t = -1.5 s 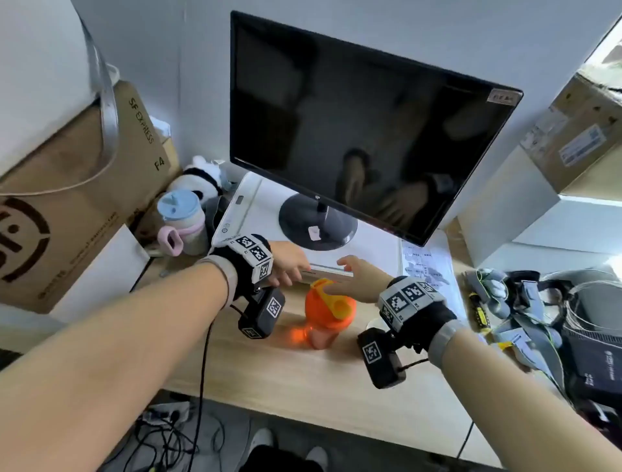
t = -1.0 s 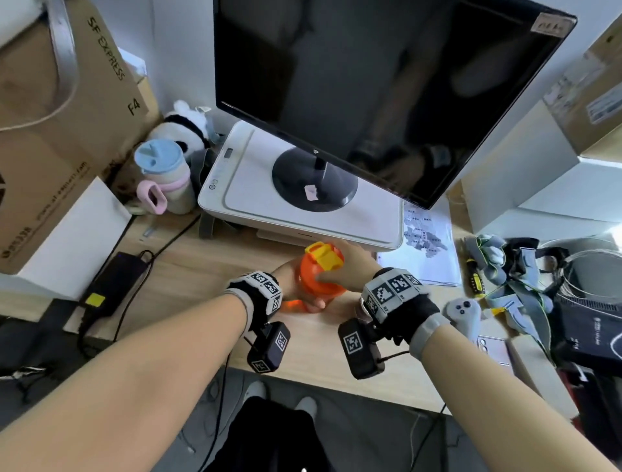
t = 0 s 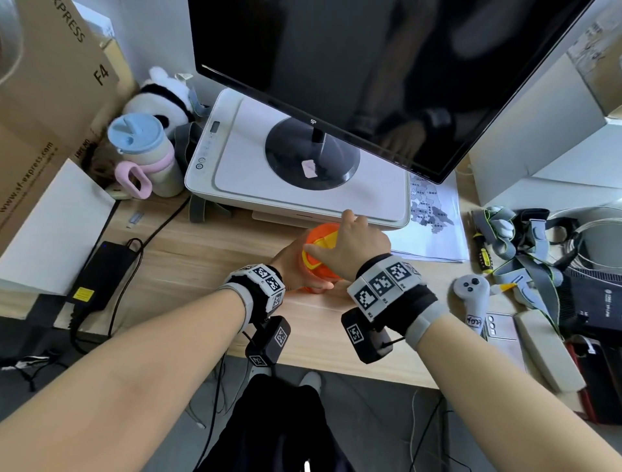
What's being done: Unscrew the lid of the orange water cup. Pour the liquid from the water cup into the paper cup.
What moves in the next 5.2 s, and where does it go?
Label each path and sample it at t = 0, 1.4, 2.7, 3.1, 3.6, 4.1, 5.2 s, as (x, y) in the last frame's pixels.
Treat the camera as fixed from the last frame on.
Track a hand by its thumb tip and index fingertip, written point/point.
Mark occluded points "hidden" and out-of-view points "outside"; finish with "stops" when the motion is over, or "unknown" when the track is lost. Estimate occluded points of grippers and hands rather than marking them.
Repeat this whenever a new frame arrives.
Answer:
translucent orange water cup: (313, 281) (312, 274) (314, 276) (313, 275) (320, 269) (338, 257) (368, 263)
orange lid with yellow flip cap: (323, 250) (328, 250) (327, 250) (325, 248) (333, 230) (414, 240) (444, 271)
left hand: (331, 290)/(325, 239) (330, 290)/(333, 245) (330, 291)/(337, 246) (330, 289)/(331, 252) (332, 291)/(332, 251) (343, 282)/(343, 230) (357, 292)/(366, 236)
right hand: (307, 244)/(345, 222) (332, 262)/(331, 206) (320, 243)/(330, 212) (327, 271)/(328, 220) (315, 253)/(342, 206) (395, 226)/(422, 224) (435, 254)/(457, 262)

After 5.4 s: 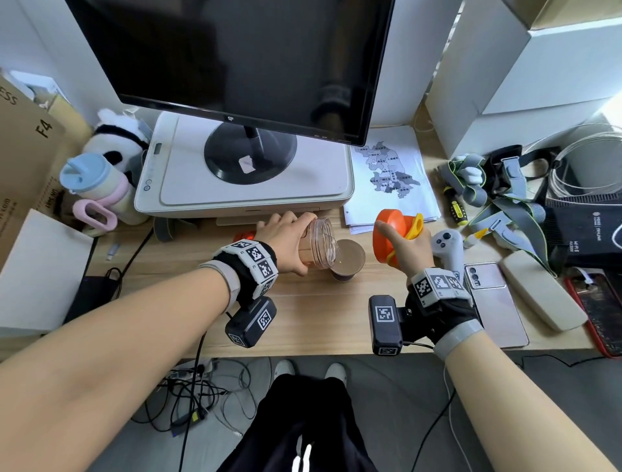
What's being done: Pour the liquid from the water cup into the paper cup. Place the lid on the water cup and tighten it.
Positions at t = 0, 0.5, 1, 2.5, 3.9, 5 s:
translucent orange water cup: (309, 243) (311, 243) (309, 242) (273, 246) (263, 273) (263, 274)
orange lid with yellow flip cap: (396, 235) (396, 236) (395, 237) (308, 210) (266, 240) (258, 241)
left hand: (309, 275)/(312, 218) (309, 274)/(314, 217) (308, 272)/(313, 215) (293, 265)/(278, 218) (272, 280)/(274, 247) (280, 281)/(275, 245)
right hand: (378, 220)/(411, 224) (378, 222)/(407, 226) (379, 223)/(410, 226) (287, 221)/(317, 185) (271, 206)/(280, 204) (248, 240)/(286, 231)

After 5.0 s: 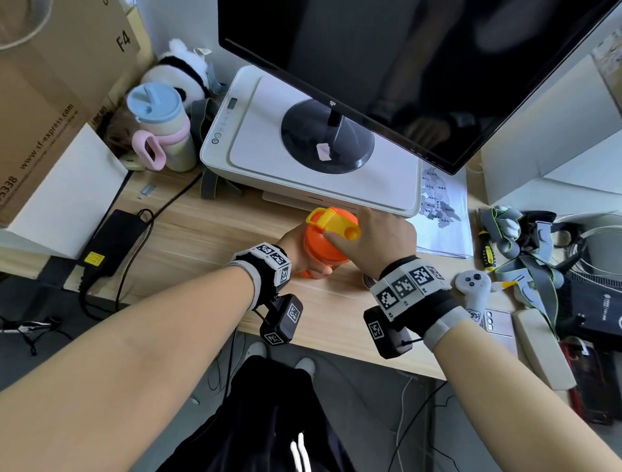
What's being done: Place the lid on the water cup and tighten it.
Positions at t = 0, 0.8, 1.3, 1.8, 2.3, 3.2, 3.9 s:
right hand: (326, 231)/(358, 232) (364, 224)/(322, 222) (332, 237)/(317, 203) (313, 213)/(334, 204) (357, 204)/(354, 200) (368, 214)/(351, 216) (328, 231)/(359, 223)

